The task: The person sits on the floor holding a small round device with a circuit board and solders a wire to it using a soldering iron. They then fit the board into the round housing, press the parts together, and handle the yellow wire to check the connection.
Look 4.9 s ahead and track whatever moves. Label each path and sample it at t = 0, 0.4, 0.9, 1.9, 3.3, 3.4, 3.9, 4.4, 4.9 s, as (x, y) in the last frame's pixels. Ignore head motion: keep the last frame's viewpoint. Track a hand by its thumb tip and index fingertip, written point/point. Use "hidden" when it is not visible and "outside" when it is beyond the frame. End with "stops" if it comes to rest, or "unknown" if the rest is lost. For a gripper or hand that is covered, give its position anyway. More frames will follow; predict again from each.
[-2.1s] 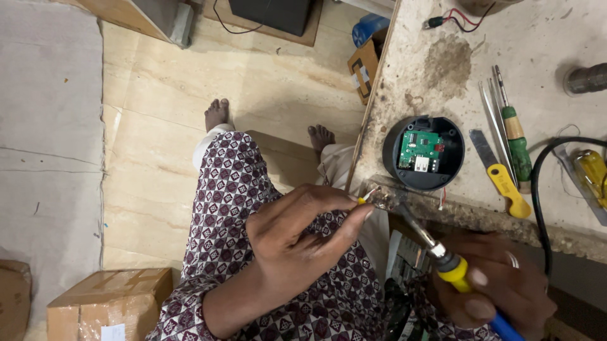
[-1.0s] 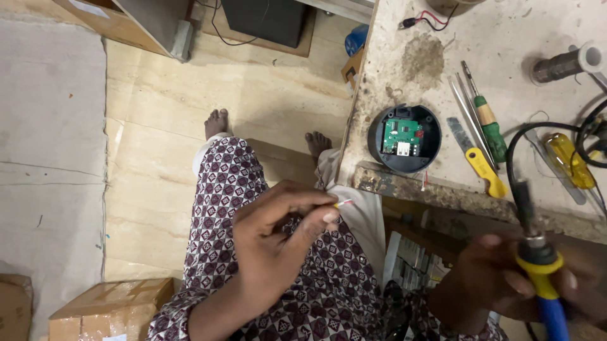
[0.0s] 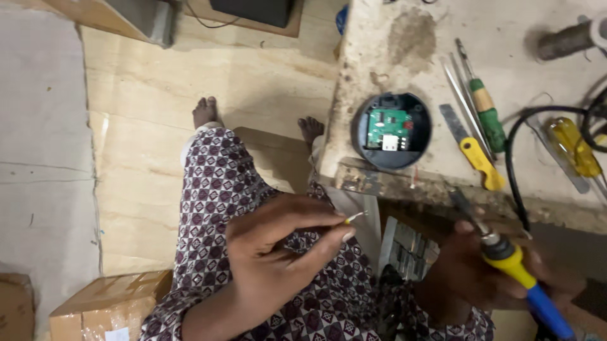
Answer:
blue and yellow soldering iron: (510, 264) (577, 276) outside hidden hidden hidden hidden hidden hidden
small yellow connector with short wires: (350, 220) (416, 255) outside hidden hidden hidden hidden hidden hidden
left hand: (342, 229)/(337, 220) (405, 262)/(403, 251) outside unknown
right hand: (520, 285)/(531, 252) (563, 292)/(595, 268) outside unknown

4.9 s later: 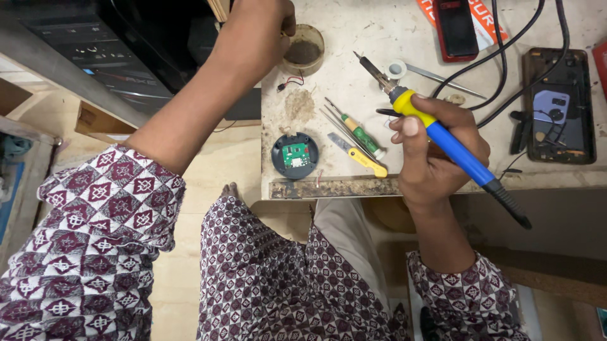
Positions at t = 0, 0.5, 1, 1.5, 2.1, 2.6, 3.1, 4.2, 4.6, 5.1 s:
blue and yellow soldering iron: (411, 106) (418, 106) (419, 105) (419, 109) (409, 167) (291, 183) (292, 188) (271, 180) stops
small yellow connector with short wires: (284, 34) hidden hidden hidden (222, 183) (206, 166) (206, 153) (211, 150) stops
left hand: (288, 36)/(290, 26) (295, 30)/(298, 22) (296, 29)/(299, 22) (291, 28)/(293, 23) (213, 190)/(208, 184) (202, 172)/(199, 168) (206, 159)/(199, 159) (213, 154)/(205, 155) stops
right hand: (413, 116)/(419, 107) (419, 116)/(427, 106) (420, 116)/(428, 106) (421, 120)/(429, 110) (406, 185)/(401, 152) (296, 169)/(275, 186) (291, 178)/(297, 194) (280, 185)/(267, 168) (276, 188)/(265, 165) (276, 183)/(270, 167)

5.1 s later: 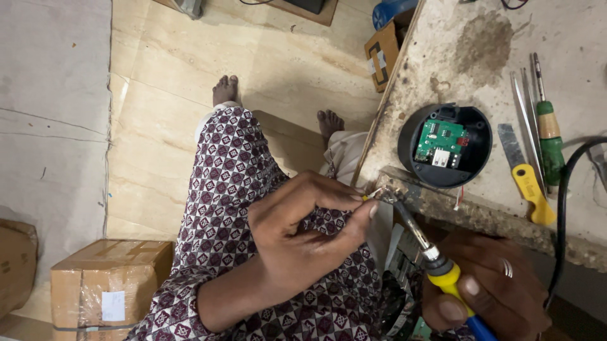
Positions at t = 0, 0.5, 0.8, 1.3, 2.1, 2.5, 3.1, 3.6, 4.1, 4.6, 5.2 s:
blue and yellow soldering iron: (448, 281) (456, 286) (452, 282) (448, 278) (449, 282) (466, 288) outside outside outside outside hidden
small yellow connector with short wires: (369, 196) (373, 198) (364, 198) (367, 197) (365, 205) (364, 209) (369, 272) outside outside outside outside
left hand: (369, 207)/(349, 205) (369, 208)/(357, 204) (367, 204)/(354, 197) (367, 203)/(357, 194) (371, 208)/(359, 201) (368, 212)/(358, 202) (361, 282)/(357, 278) outside outside outside outside
right hand: (443, 280)/(471, 275) (452, 296)/(475, 277) (442, 290)/(468, 272) (430, 275)/(464, 258) (439, 271)/(473, 271) (449, 282)/(484, 276) outside outside outside outside unknown

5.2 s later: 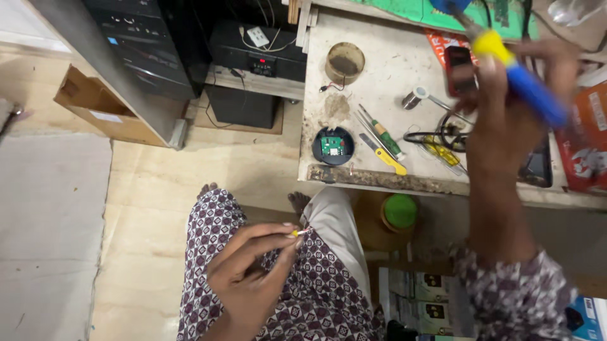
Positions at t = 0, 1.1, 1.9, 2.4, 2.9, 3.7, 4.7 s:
small yellow connector with short wires: (298, 233) (90, 263) outside (176, 336) (183, 313) (281, 280) (312, 257)
round black housing with green circuit board: (333, 147) (333, 147) (333, 147) (333, 147) (333, 147) (333, 147) (300, 136)
left hand: (292, 243)/(289, 235) (95, 276)/(86, 269) outside outside/(164, 337) (179, 325)/(171, 318) (271, 288)/(271, 274) (260, 149)/(254, 144)
right hand: (491, 59)/(520, 51) outside unknown

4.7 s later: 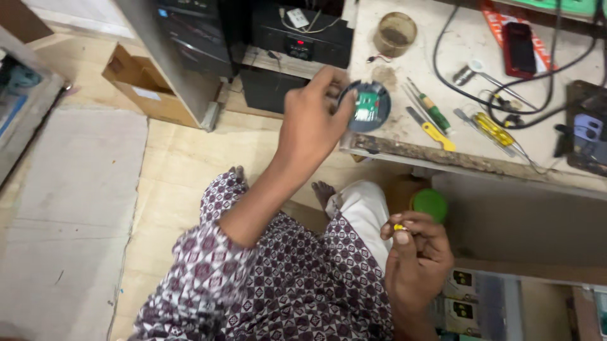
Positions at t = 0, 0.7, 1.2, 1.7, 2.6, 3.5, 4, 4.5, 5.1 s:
small yellow connector with short wires: (398, 227) (285, 228) (269, 238) (282, 242) (287, 240) (292, 249) (288, 254) (289, 262) (285, 264)
round black housing with green circuit board: (364, 106) (250, 201) (257, 213) (265, 221) (295, 222) (299, 230) (296, 235) (300, 243) (299, 245)
left hand: (351, 95)/(344, 88) (217, 217)/(220, 193) (227, 229)/(236, 207) (232, 234)/(229, 210) (251, 247)/(231, 206) (261, 268)/(228, 217) (259, 275)/(225, 215) (268, 286)/(229, 225) (269, 284)/(230, 224)
right hand: (400, 233)/(408, 227) (285, 230)/(291, 225) (270, 242)/(276, 235) (282, 246)/(287, 238) (296, 247)/(301, 241) (304, 248)/(304, 243) (293, 252)/(292, 239) (292, 256)/(290, 244) (285, 255)/(285, 250)

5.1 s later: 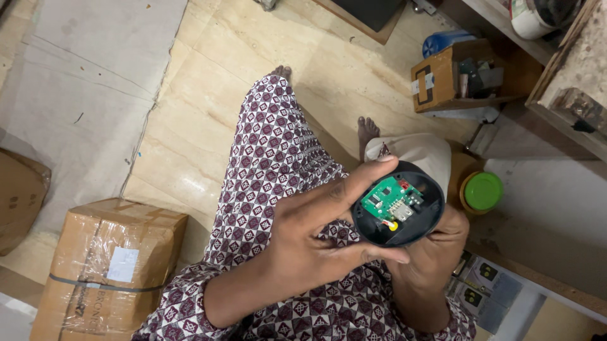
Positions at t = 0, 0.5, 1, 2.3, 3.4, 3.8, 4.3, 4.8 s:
small yellow connector with short wires: (393, 225) (395, 233) (400, 241) (397, 255) (394, 269) (402, 280) (395, 274) (389, 267)
round black housing with green circuit board: (398, 204) (402, 211) (410, 223) (410, 237) (415, 258) (429, 272) (421, 264) (412, 256)
left hand: (402, 259)/(385, 166) (405, 267)/(394, 177) (407, 275)/(407, 179) (405, 286)/(417, 195) (418, 314)/(416, 223) (445, 315)/(449, 233) (437, 302)/(440, 223) (386, 276)/(412, 214)
right hand: (396, 215)/(396, 208) (398, 221)/(400, 201) (399, 234)/(457, 184) (409, 244)/(406, 234) (403, 278)/(416, 253) (417, 289)/(429, 264) (409, 277)/(421, 258) (377, 277)/(410, 250)

